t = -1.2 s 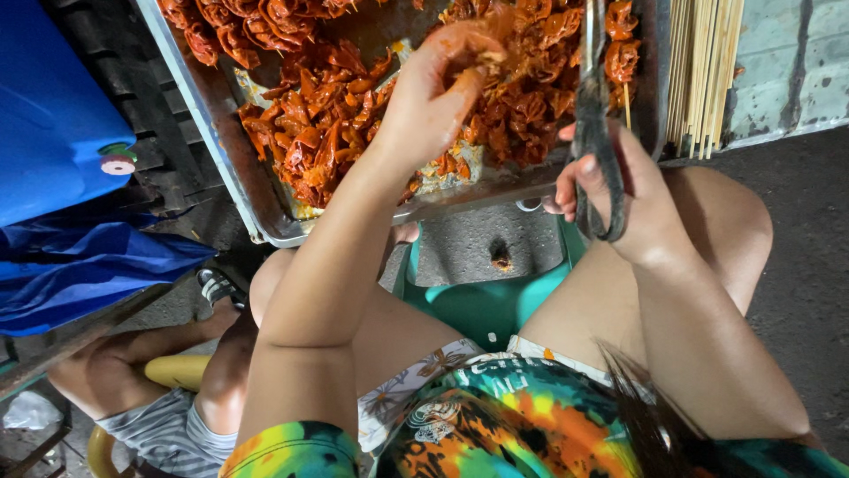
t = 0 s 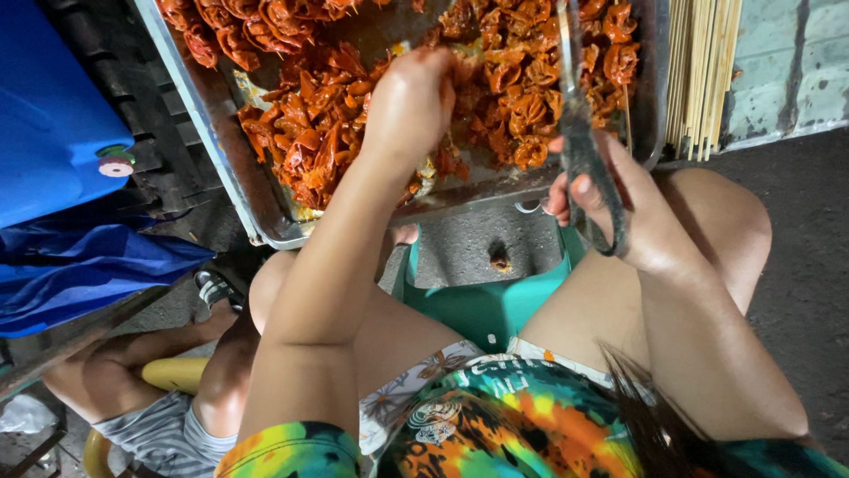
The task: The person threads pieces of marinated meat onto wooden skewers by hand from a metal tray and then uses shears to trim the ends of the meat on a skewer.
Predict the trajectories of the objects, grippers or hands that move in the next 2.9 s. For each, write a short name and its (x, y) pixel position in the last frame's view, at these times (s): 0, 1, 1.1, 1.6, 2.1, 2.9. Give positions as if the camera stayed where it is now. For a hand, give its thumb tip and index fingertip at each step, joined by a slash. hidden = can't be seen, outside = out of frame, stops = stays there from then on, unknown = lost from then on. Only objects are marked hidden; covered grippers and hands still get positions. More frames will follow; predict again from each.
black-handled metal shears: (577, 126) (599, 112) (621, 111) (623, 112) (638, 113) (691, 107)
left hand: (442, 83)/(448, 61) (479, 64)/(477, 27) (474, 91)/(486, 56) (467, 81)/(463, 63) (479, 90)/(490, 50) (544, 41)/outside
right hand: (575, 182)/(553, 149) (585, 163)/(573, 140) (605, 152)/(591, 129) (611, 155)/(596, 126) (634, 155)/(611, 123) (697, 155)/(654, 118)

